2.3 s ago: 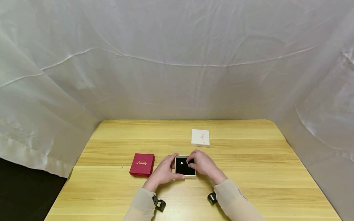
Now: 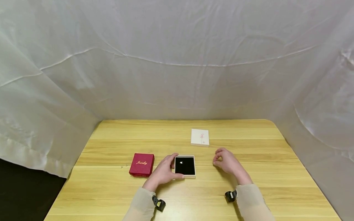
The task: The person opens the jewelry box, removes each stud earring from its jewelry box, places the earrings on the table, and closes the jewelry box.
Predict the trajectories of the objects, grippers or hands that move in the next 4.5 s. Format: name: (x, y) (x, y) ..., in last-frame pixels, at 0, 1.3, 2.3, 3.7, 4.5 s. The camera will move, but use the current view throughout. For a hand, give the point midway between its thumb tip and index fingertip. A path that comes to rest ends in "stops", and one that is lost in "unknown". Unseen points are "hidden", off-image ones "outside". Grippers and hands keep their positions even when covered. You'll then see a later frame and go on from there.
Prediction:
right hand: (215, 163) (214, 155) (184, 164) (184, 165) (186, 168)

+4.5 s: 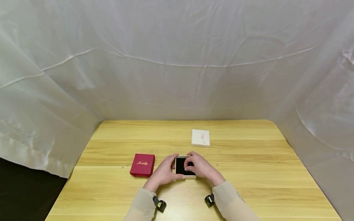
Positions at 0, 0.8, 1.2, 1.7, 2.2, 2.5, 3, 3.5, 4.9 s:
small stud earring: (185, 168) (199, 164) (210, 160) (219, 161) (221, 164) stops
right hand: (187, 169) (200, 163) (212, 160) (220, 160) (223, 164) (222, 165) (222, 165) (222, 163) (211, 140)

